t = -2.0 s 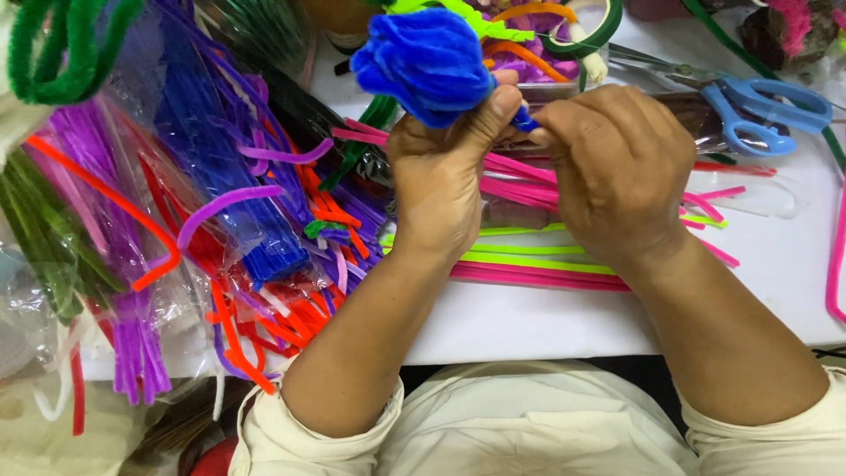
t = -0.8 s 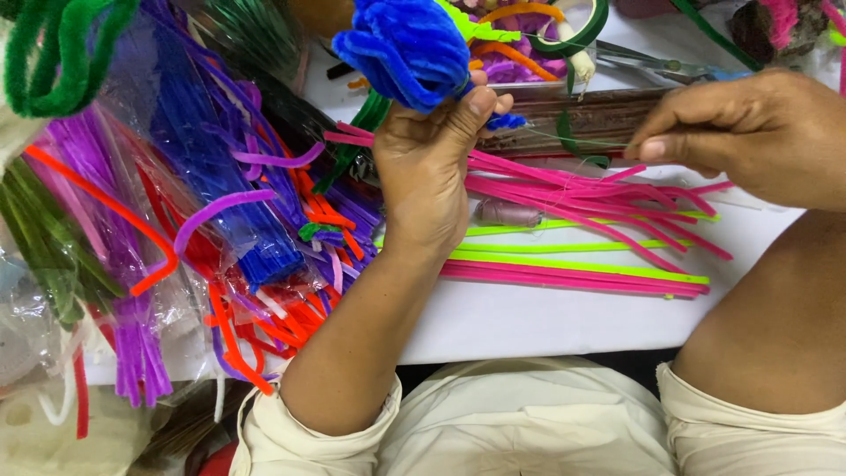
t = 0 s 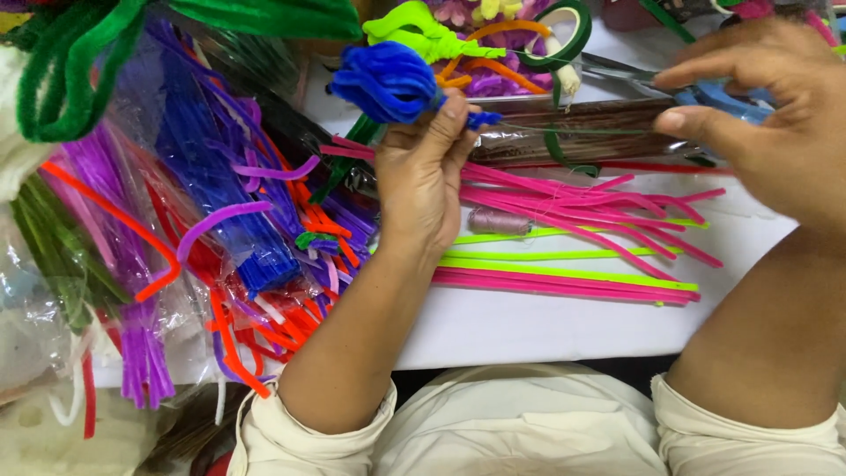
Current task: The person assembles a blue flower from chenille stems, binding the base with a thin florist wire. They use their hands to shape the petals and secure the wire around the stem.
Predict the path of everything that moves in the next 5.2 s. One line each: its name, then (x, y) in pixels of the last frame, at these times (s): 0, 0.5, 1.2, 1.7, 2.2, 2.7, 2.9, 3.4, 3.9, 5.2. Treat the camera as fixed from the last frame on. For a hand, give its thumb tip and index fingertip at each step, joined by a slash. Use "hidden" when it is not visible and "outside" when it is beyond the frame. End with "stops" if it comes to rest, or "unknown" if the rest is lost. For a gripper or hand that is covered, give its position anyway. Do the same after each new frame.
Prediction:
blue chenille flower on wire stem: (387, 82) (449, 26) (431, 54) (433, 40) outside (512, 72) (518, 30) (548, 5) (448, 24) (495, 22)
lime green chenille flower: (412, 32) (412, 32) (412, 32) (412, 32) (427, 41) (416, 67) (428, 78) (461, 102) (466, 109) (510, 101)
left hand: (459, 108)/(443, 95) (451, 98)/(428, 66) (376, 84)/(358, 70) (363, 80)/(343, 67) (365, 67)/(373, 34) (401, 60)/(403, 36) (408, 64)/(416, 35) (483, 95)/(469, 54) (449, 99)/(433, 51) (479, 111)/(453, 28)
right hand: (659, 113)/(666, 75) (621, 77)/(587, 82) (543, 62)/(563, 69) (592, 53)/(587, 65) (702, 6)/(698, 18) (674, 12)/(670, 20) (688, 11)/(686, 17) (710, 11)/(711, 9) (605, 73)/(602, 67) (690, 53)/(652, 65)

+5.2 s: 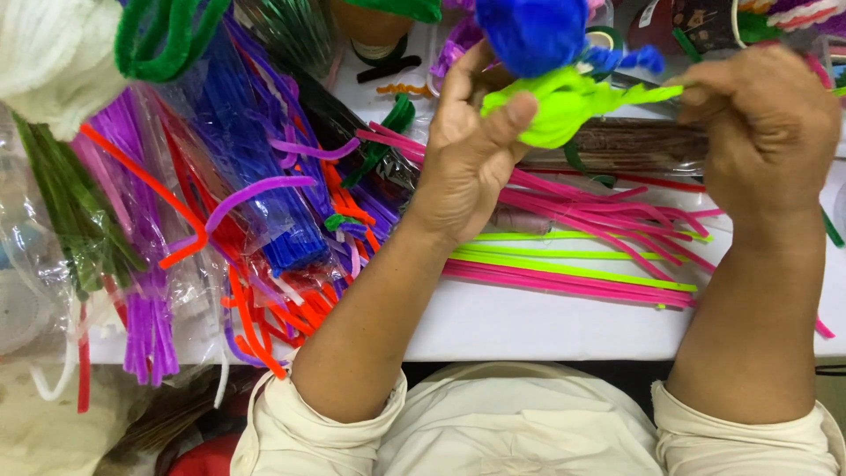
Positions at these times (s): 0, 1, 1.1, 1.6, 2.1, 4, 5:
blue chenille flower on wire stem: (533, 32) (491, 40) (492, 51) (599, 276) (588, 178) hidden (465, 63)
lime green chenille flower: (549, 107) (489, 112) (486, 130) (529, 168) (539, 125) (490, 74) (481, 128)
left hand: (530, 112)/(497, 31) (571, 134)/(581, 110) (576, 138)/(576, 125) (603, 170)/(616, 135) (587, 176)/(616, 93) (484, 73)/(422, 60) (390, 66)/(337, 38)
right hand: (714, 83)/(679, 90) (616, 113)/(606, 112) (614, 120)/(605, 114) (627, 115)/(612, 118) (640, 115)/(625, 100) unknown

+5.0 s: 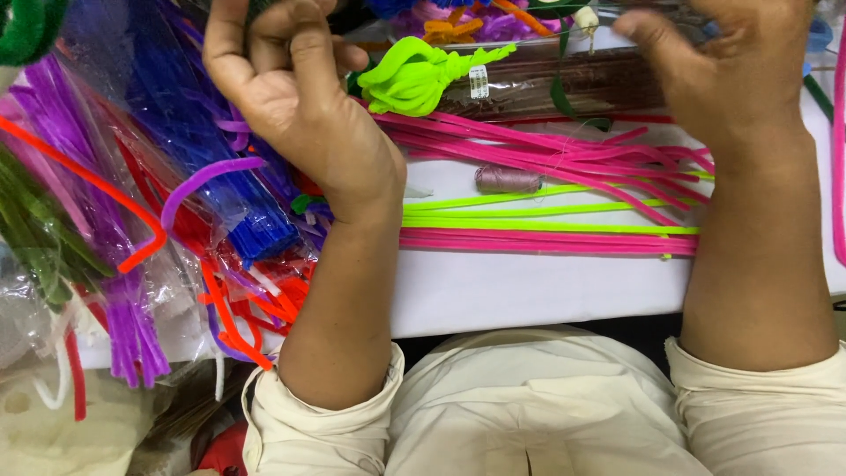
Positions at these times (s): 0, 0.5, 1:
left hand: (308, 19)/outside (365, 17)/(319, 2) (366, 10)/(326, 7)

